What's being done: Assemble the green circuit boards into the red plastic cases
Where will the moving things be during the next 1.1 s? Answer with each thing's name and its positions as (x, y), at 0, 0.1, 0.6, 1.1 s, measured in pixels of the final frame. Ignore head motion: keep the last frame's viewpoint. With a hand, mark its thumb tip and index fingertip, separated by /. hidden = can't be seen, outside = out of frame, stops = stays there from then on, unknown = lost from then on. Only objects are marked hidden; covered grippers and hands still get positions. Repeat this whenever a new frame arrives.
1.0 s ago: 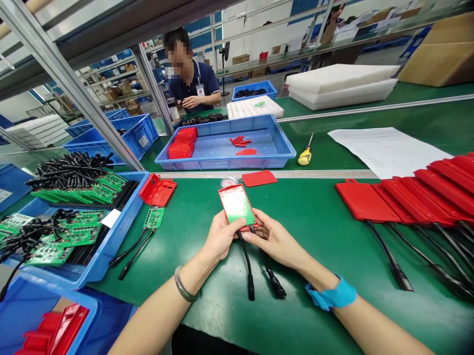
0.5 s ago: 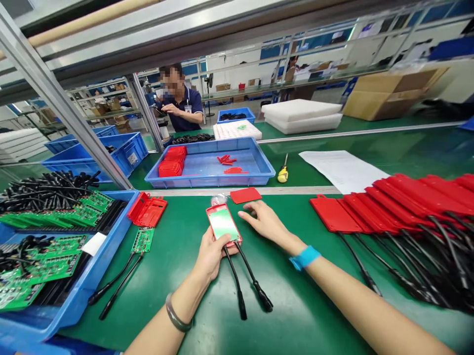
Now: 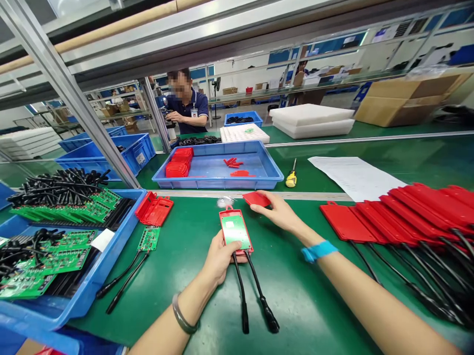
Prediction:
red plastic case with circuit board and cables: (236, 231) (238, 233) (249, 247) (251, 244)
red plastic case lid: (256, 199) (260, 211) (252, 243) (252, 241)
left hand: (243, 241)/(241, 232) (245, 243)/(244, 234) (240, 233)/(253, 239) (248, 240)/(254, 237)
right hand: (252, 206)/(257, 192) (258, 221)/(256, 198) (257, 270)/(244, 229) (256, 259)/(250, 223)

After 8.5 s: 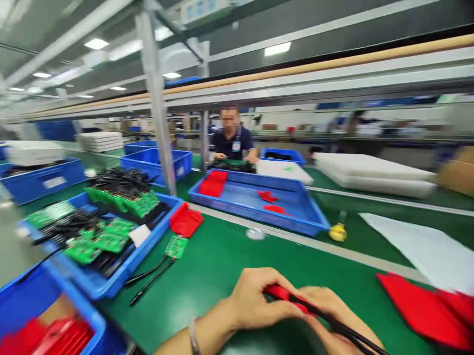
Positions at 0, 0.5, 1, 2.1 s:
red plastic case with circuit board and cables: (285, 296) (289, 305) (294, 282) (268, 291)
red plastic case lid: (284, 293) (289, 302) (294, 279) (269, 292)
left hand: (309, 318)/(302, 297) (301, 320)/(302, 308) (306, 327)/(297, 275) (266, 266)/(269, 252)
right hand: (301, 316)/(301, 308) (302, 314)/(299, 306) (310, 289)/(287, 278) (282, 294)/(269, 297)

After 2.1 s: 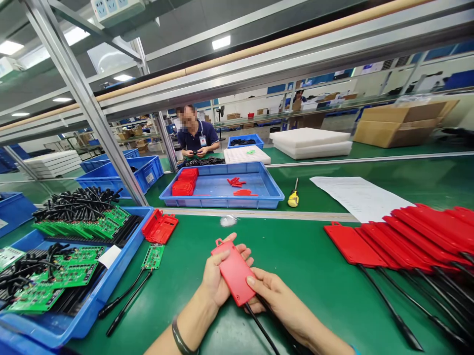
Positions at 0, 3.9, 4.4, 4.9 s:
left hand: (230, 251)/(233, 236) (241, 263)/(246, 262) (245, 264)/(246, 273) (246, 266)/(246, 279)

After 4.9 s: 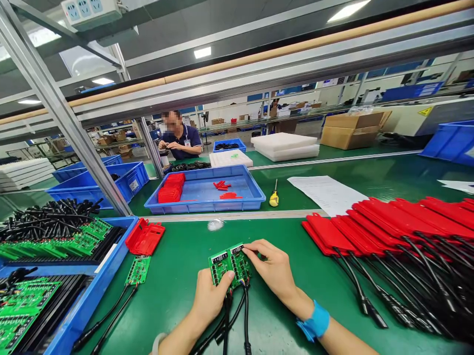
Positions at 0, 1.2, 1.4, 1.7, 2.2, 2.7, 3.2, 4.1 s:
green circuit board with black cables: (221, 268) (228, 275) (228, 273) (228, 273) (220, 265) (206, 259) (204, 258) (181, 247)
green circuit board with black cables: (240, 262) (245, 281) (245, 282) (244, 282) (237, 272) (226, 255) (223, 253) (232, 245)
left hand: (233, 270)/(233, 283) (239, 275)/(233, 291) (239, 275)/(233, 292) (239, 276)/(234, 292) (233, 267)/(231, 276) (214, 253)/(216, 254) (208, 247)/(214, 251) (161, 239)/(149, 226)
right hand: (246, 247)/(242, 250) (239, 259)/(234, 259) (240, 261)/(235, 262) (239, 259)/(236, 263) (241, 260)/(239, 268) (217, 215)/(220, 217) (228, 243)/(231, 273) (235, 253)/(229, 256)

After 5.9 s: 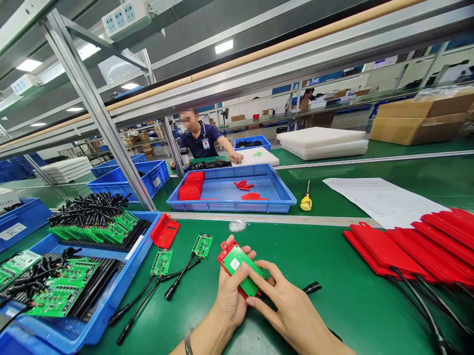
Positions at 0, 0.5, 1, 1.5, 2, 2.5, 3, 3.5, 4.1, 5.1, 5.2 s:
green circuit board with black cables: (244, 270) (244, 274) (249, 283) (238, 275) (223, 265) (229, 269) (226, 268) (227, 266) (228, 269) (251, 257) (249, 257)
open red plastic case: (240, 268) (240, 271) (248, 279) (236, 272) (221, 263) (227, 266) (225, 264) (225, 263) (227, 265) (250, 254) (247, 253)
left hand: (245, 263)/(228, 240) (239, 256)/(227, 240) (251, 265)/(244, 243) (237, 260)/(243, 252) (220, 254)/(221, 247) (227, 257)/(228, 250) (222, 257)/(224, 249) (224, 255)/(226, 247) (226, 258)/(229, 248) (261, 269)/(259, 265) (259, 268)/(258, 264)
right hand: (251, 295)/(241, 266) (253, 294)/(243, 267) (253, 282)/(266, 313) (251, 283)/(259, 296) (251, 293)/(252, 300) (248, 291)/(254, 312) (243, 287)/(248, 315) (255, 282)/(253, 282) (250, 282)/(253, 302) (257, 270)/(262, 277) (256, 271)/(259, 275)

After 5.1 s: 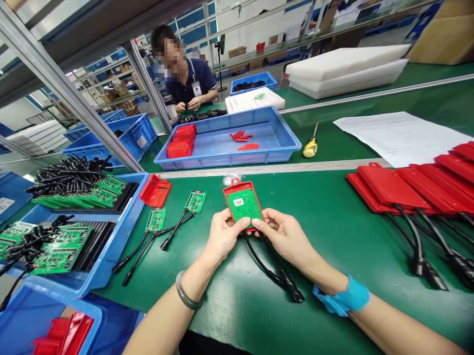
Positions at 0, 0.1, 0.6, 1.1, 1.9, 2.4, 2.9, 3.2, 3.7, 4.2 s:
green circuit board with black cables: (244, 208) (242, 208) (239, 205) (242, 208) (252, 207) (252, 209) (260, 212) (259, 211) (237, 202) (234, 203)
open red plastic case: (243, 205) (240, 205) (237, 203) (242, 205) (252, 205) (253, 207) (260, 209) (259, 207) (236, 199) (232, 200)
left hand: (254, 219)/(252, 214) (252, 218)/(251, 213) (247, 216)/(245, 212) (251, 218)/(248, 211) (262, 225)/(258, 211) (258, 224)/(254, 215) unknown
right hand: (250, 220)/(255, 225) (249, 220)/(252, 223) (249, 225)/(250, 221) (248, 221)/(253, 222) (251, 215)/(243, 207) (251, 217)/(245, 210) (250, 218)/(248, 212) (250, 215)/(247, 211) (251, 216)/(241, 211) (247, 219)/(239, 209)

